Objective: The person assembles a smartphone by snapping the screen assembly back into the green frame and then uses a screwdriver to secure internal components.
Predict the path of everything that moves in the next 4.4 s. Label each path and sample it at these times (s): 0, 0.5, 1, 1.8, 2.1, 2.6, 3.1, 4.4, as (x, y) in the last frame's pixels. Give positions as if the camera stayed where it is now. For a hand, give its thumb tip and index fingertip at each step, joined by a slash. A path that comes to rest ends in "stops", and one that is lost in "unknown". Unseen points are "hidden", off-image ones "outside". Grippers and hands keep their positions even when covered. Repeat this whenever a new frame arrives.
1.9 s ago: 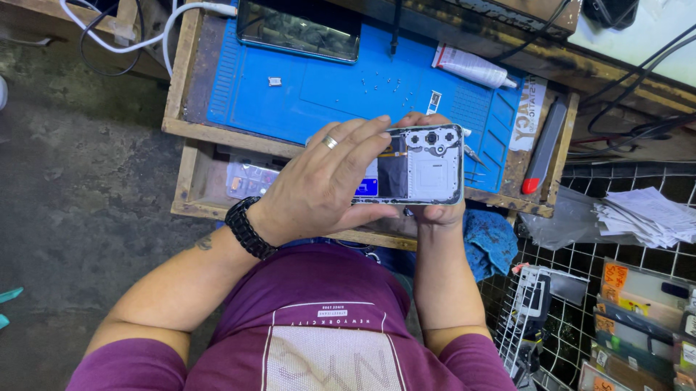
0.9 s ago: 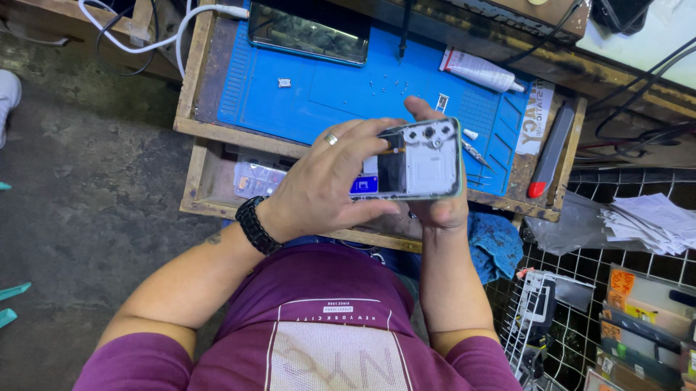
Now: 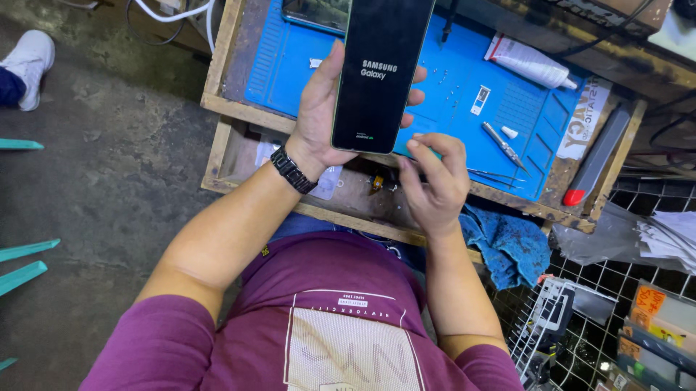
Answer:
green-framed Samsung smartphone: (380, 63) (381, 90) (387, 108) (399, 118) (401, 121) (402, 122) (341, 56) (313, 58)
left hand: (333, 43)/(406, 49) (346, 68)/(407, 78) (355, 82)/(407, 82) (348, 75)/(414, 100) (347, 80)/(412, 103) (346, 80)/(415, 105) (291, 43)/(363, 30) (262, 51)/(332, 46)
right hand: (400, 157)/(413, 140) (385, 169)/(404, 158) (384, 177)/(403, 166) (420, 172)/(443, 159) (423, 167)/(447, 156) (425, 167)/(452, 151) (452, 155)/(463, 172) (491, 182)/(490, 174)

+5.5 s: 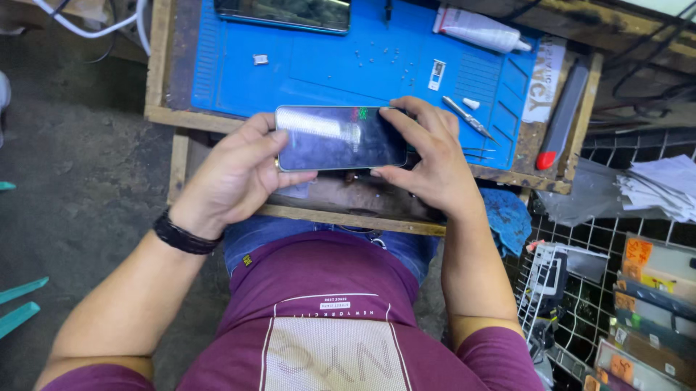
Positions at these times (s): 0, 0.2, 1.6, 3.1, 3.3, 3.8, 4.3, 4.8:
green-framed Samsung smartphone: (343, 138) (342, 132) (349, 112) (349, 112) (349, 112) (341, 116) (379, 115) (385, 65)
left hand: (278, 127)/(302, 114) (300, 143)/(290, 105) (353, 159)/(342, 156) (327, 210)/(323, 199) (348, 210)/(333, 198) (320, 152)/(318, 107) (358, 170)/(329, 123) (384, 138)/(339, 51)
right hand: (377, 178)/(387, 114) (373, 171)/(384, 107) (405, 163)/(355, 152) (395, 177)/(366, 161) (394, 186)/(391, 152) (400, 186)/(411, 153) (417, 161)/(455, 113) (402, 109)/(401, 72)

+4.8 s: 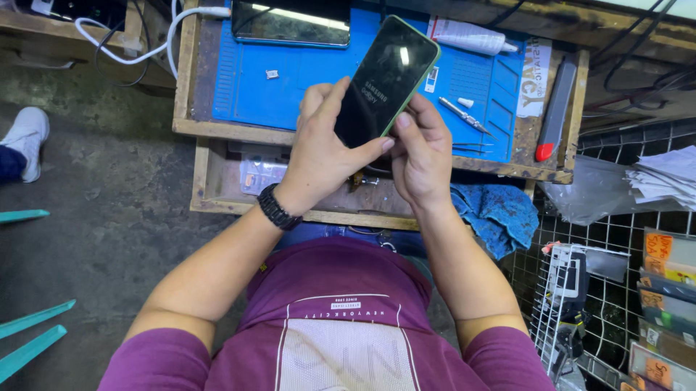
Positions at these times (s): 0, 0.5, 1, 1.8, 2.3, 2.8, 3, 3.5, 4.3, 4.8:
green-framed Samsung smartphone: (383, 85) (375, 68) (370, 66) (378, 69) (375, 68) (380, 68) (378, 66) (377, 65) (368, 62) (353, 76)
small silver phone component: (272, 74) (272, 74) (272, 74) (269, 76) (259, 69) (256, 71) (255, 73) hidden hidden (187, 124)
left hand: (387, 146)/(344, 76) (386, 134)/(338, 56) (376, 124)/(324, 58) (272, 82)/(266, 76) (263, 71)/(258, 61) (254, 66)/(251, 62) (252, 68)/(250, 66) (256, 66)/(250, 67) (255, 81)/(250, 71) (323, 117)/(313, 59)
right hand: (401, 120)/(397, 90) (398, 95)/(391, 67) (379, 107)/(389, 66) (390, 98)/(403, 62) (388, 100)/(399, 63) (391, 101)/(402, 66) (389, 98)/(401, 62) (389, 97)/(400, 63) (385, 99)/(398, 66) (365, 115)/(368, 80)

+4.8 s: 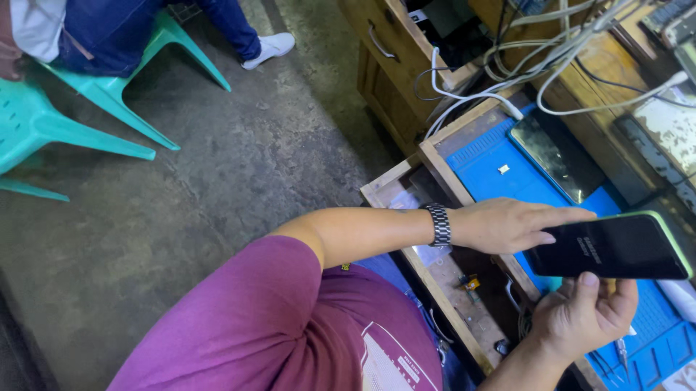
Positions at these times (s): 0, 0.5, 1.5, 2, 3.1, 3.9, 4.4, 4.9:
green-framed Samsung smartphone: (605, 248) (610, 258) (594, 222) (595, 214) (599, 208) (600, 203) (602, 211) (596, 206)
left hand: (554, 245)/(593, 214) (593, 228)/(618, 245) (573, 197)/(586, 250) (568, 190)/(592, 241) (573, 184)/(594, 234) (571, 180)/(597, 229) (573, 183)/(599, 233) (560, 186)/(593, 225)
right hand: (585, 275)/(614, 261) (614, 286)/(643, 265) (577, 306)/(587, 288) (575, 296)/(581, 283) (574, 287)/(580, 277) (573, 283)/(578, 278) (573, 283)/(578, 276) (571, 276)/(580, 270)

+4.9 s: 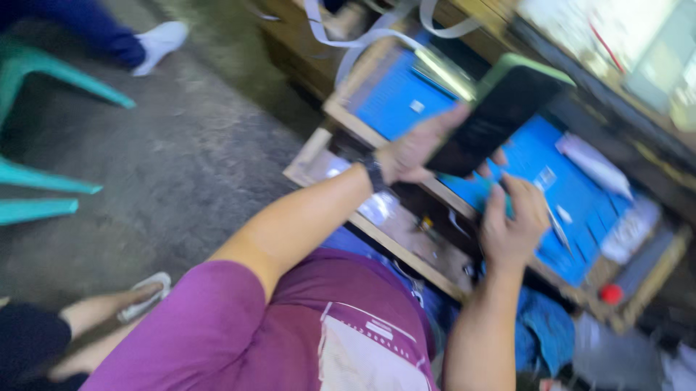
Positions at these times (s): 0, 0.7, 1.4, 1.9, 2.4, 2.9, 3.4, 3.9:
left hand: (459, 106)/(500, 136) (461, 93)/(511, 127) (459, 91)/(510, 137) (461, 91)/(510, 130) (465, 92)/(510, 135) (467, 89)/(510, 133) (474, 93)/(516, 133) (467, 91)/(512, 134)
right hand: (498, 189)/(504, 181) (513, 195)/(521, 187) stops

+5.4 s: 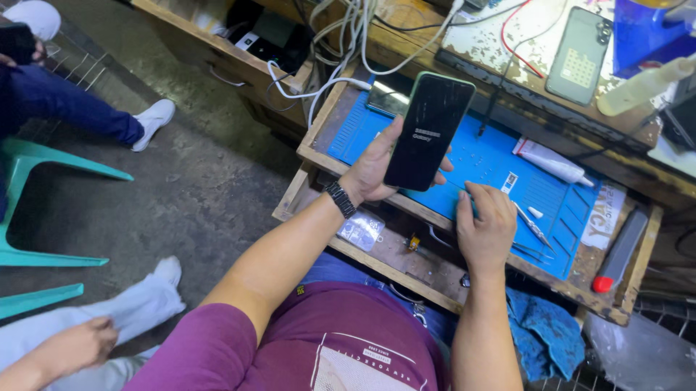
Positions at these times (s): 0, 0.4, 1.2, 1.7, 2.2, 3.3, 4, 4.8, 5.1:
green-framed Samsung smartphone: (428, 131) (425, 133) (425, 133) (425, 129) (422, 132) (404, 121) (471, 194) (457, 209) (457, 206)
silver precision screwdriver: (533, 226) (533, 226) (533, 226) (533, 226) (533, 226) (533, 226) (537, 222) (537, 236) (570, 231)
left hand: (394, 113)/(445, 137) (394, 117)/(444, 141) (395, 122)/(439, 147) (399, 118)/(437, 149) (396, 121)/(434, 151) (374, 111)/(419, 141) (453, 225)/(468, 171) (447, 234)/(462, 193) (448, 232)/(461, 186)
right hand: (462, 193)/(467, 185) (462, 195)/(466, 186) (464, 200)/(467, 194) (463, 199)/(467, 193) (462, 203)/(465, 194) (448, 197)/(450, 188) (546, 238)/(552, 227) (545, 243)/(550, 232) (569, 235)/(576, 229)

